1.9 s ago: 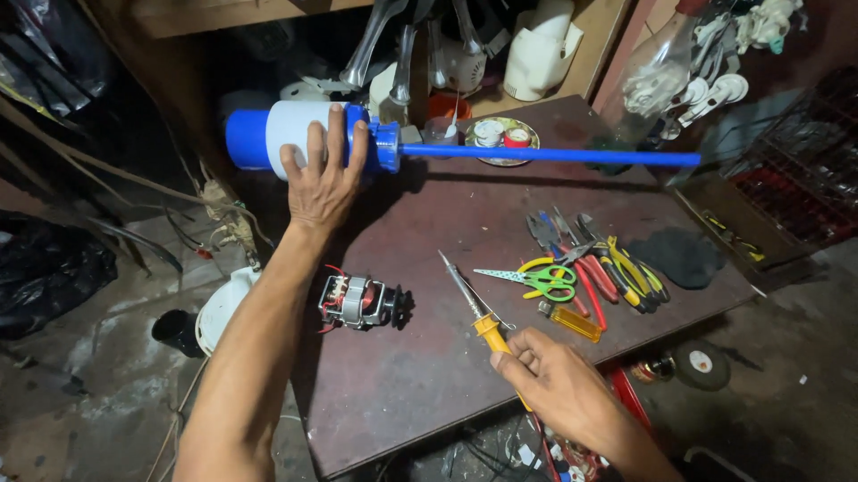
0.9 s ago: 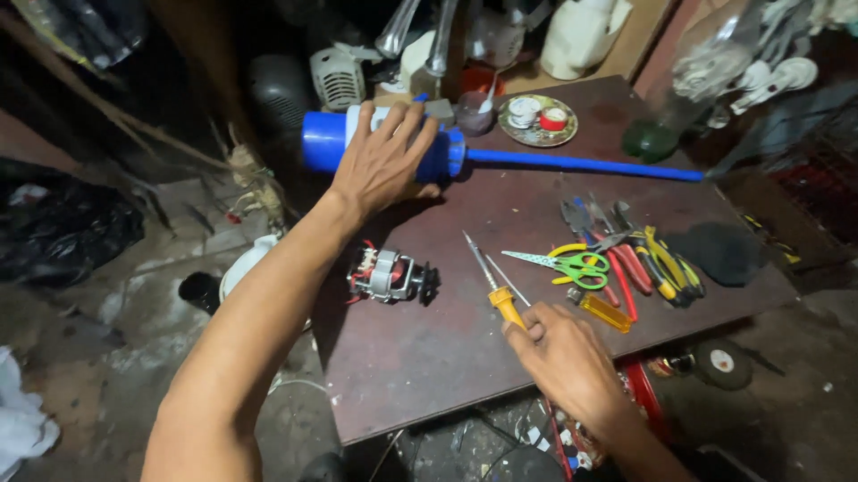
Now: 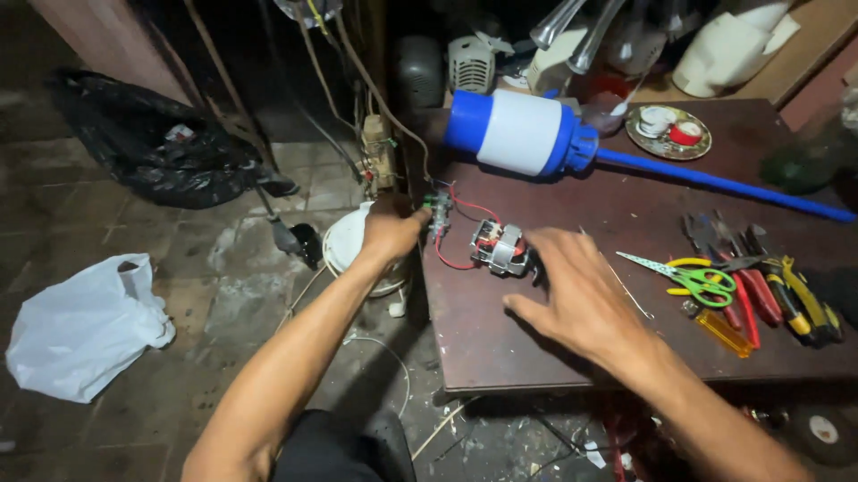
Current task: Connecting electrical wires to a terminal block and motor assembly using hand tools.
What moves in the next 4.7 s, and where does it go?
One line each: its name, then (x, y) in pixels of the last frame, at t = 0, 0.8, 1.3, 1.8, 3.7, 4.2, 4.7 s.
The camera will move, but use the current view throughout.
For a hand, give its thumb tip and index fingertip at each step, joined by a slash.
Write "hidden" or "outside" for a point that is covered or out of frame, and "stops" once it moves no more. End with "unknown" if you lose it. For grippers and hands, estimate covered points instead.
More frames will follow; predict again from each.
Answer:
switch block with four green buttons: (438, 212) (431, 217) (432, 286) (425, 285) stops
off-white power cord: (379, 107) (379, 107) (350, 141) (437, 23) (143, 244) (332, 350) (438, 409)
left hand: (428, 213)/(410, 206) (436, 228)/(422, 201) (418, 269)/(385, 244) (441, 8)/(462, 58) (9, 148)/outside unknown
right hand: (516, 299)/(530, 236) (499, 282)/(507, 212) (511, 284)/(503, 215) (513, 236)/(515, 171) (438, 304)/(430, 310) (507, 301)/(505, 231) (512, 289)/(510, 239)

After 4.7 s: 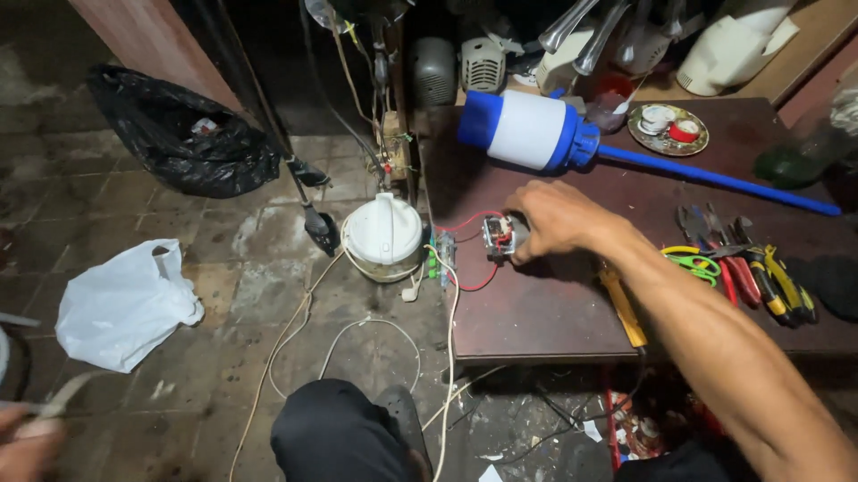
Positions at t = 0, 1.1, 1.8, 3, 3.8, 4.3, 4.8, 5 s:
small electric motor with red wires: (503, 234) (508, 244) (506, 243) (519, 240) (524, 235) stops
switch block with four green buttons: (440, 260) (440, 260) (440, 259) (496, 311) (509, 305) (515, 315) stops
off-white power cord: (450, 375) (337, 433) (316, 340) stops
left hand: (61, 403)/(38, 383) (351, 314)/(333, 320) (436, 278)/(435, 235) (470, 295)/(461, 312) (482, 325)/(468, 269) (499, 346)/(504, 298) (477, 334)/(498, 303) (463, 343)/(495, 310)
right hand: (518, 268)/(518, 224) (540, 261)/(506, 228) (546, 259)/(499, 212) (569, 271)/(521, 227) (542, 303)/(538, 296) (539, 318)/(534, 305) (540, 301)/(534, 305) (541, 299)/(536, 310)

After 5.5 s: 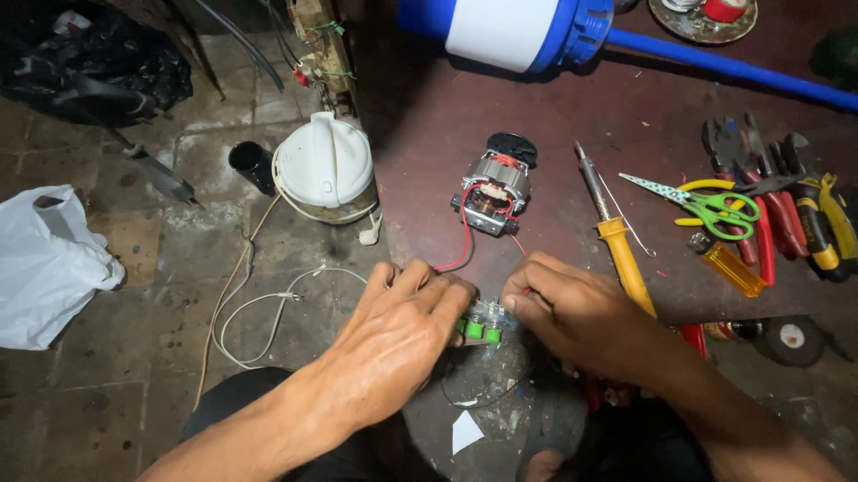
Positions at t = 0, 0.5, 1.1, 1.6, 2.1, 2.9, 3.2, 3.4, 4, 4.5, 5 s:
small electric motor with red wires: (496, 187) (496, 187) (496, 187) (491, 191) (482, 190) (472, 161) stops
off-white power cord: (244, 321) (244, 321) (244, 321) (244, 321) (244, 321) (244, 321) (244, 321) (393, 365) (381, 301) stops
left hand: (428, 321)/(453, 309) (433, 323)/(476, 279) (407, 336)/(476, 279) (408, 333)/(471, 281) (403, 318)/(461, 286) (408, 325)/(466, 273) (427, 312)/(426, 255) (405, 292)/(390, 263) (490, 349)/(440, 300) (278, 289)/(279, 312) (249, 302)/(274, 317)
right hand: (513, 299)/(516, 304) (517, 290)/(524, 312) (522, 298)/(517, 303) (475, 245)/(500, 146) (476, 237)/(487, 151) (492, 235)/(484, 142) (576, 303)/(583, 245) (629, 304)/(633, 283) (609, 365)/(607, 340) (680, 343)/(684, 343) (744, 355)/(732, 287)

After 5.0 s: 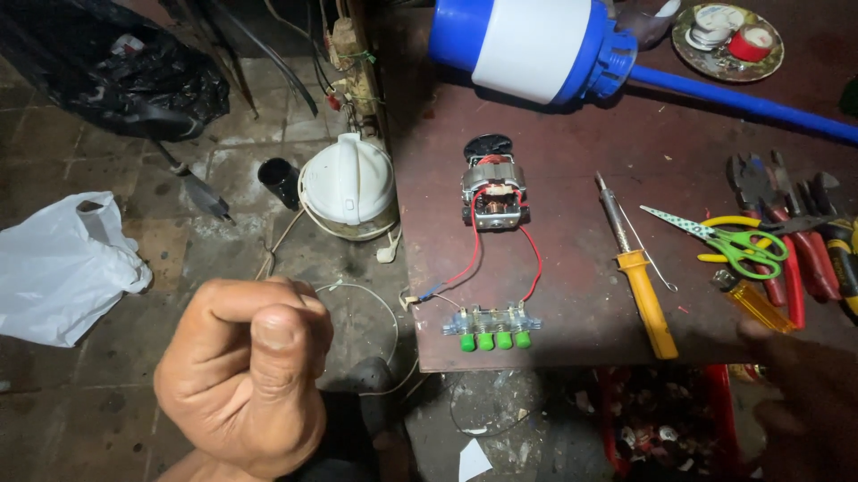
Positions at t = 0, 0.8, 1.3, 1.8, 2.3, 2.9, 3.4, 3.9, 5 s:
left hand: (279, 310)/(299, 326) (326, 325)/(341, 323) (343, 333)/(355, 333) (359, 324)/(356, 326) (370, 326)/(364, 327) (392, 329)/(377, 336) (513, 478)/(510, 474) (458, 444)/(453, 433) (463, 470)/(450, 397)
right hand: (770, 398)/(757, 325) (760, 447)/(765, 359) (751, 430)/(736, 354) (737, 417)/(731, 355) (714, 395)/(730, 361) (693, 390)/(705, 361) (691, 367)/(706, 330) (702, 377)/(703, 310) (700, 375)/(704, 298)

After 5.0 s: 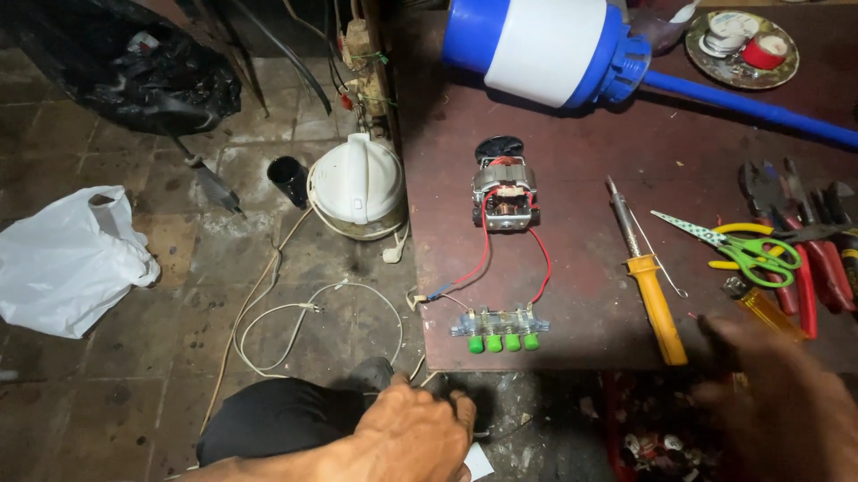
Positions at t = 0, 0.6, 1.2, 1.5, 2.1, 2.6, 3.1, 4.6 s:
left hand: (470, 471)/(458, 397) (484, 467)/(479, 375) (472, 463)/(462, 378) (480, 463)/(475, 377) (478, 462)/(469, 376) (478, 468)/(449, 408) (477, 461)/(462, 381) (472, 464)/(468, 381)
right hand: (712, 382)/(718, 304) (693, 389)/(703, 353) (695, 383)/(711, 309) (697, 375)/(715, 315) (693, 376)/(716, 305) (703, 368)/(722, 312) (690, 374)/(714, 316) (709, 369)/(731, 313)

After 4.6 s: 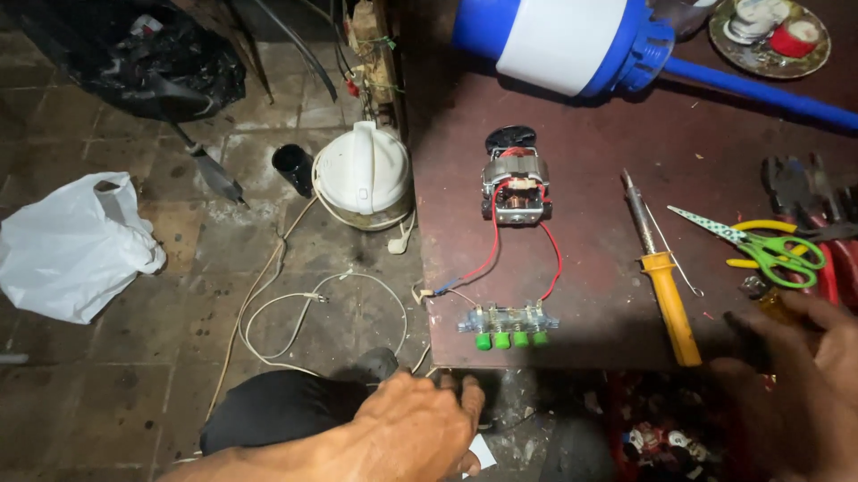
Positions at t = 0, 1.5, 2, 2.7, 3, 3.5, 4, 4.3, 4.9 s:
yellow-handled soldering iron: (658, 265) (658, 265) (658, 265) (660, 266) (691, 262) (697, 265) (672, 273) (664, 271) (665, 265)
left hand: (478, 463)/(475, 378) (481, 456)/(474, 377) (481, 467)/(492, 395) (497, 237)/(478, 214) (481, 212)/(464, 195) (466, 216)/(457, 196) (470, 225)/(456, 200) (473, 227)/(456, 202) (479, 233)/(464, 208)
right hand: (722, 371)/(748, 314) (702, 371)/(731, 311) (704, 376)/(742, 307) (668, 329)/(687, 322) (700, 326)/(710, 326) (722, 325)/(720, 325) (695, 328)/(718, 349) (695, 336)/(700, 339) (694, 345)/(703, 327)

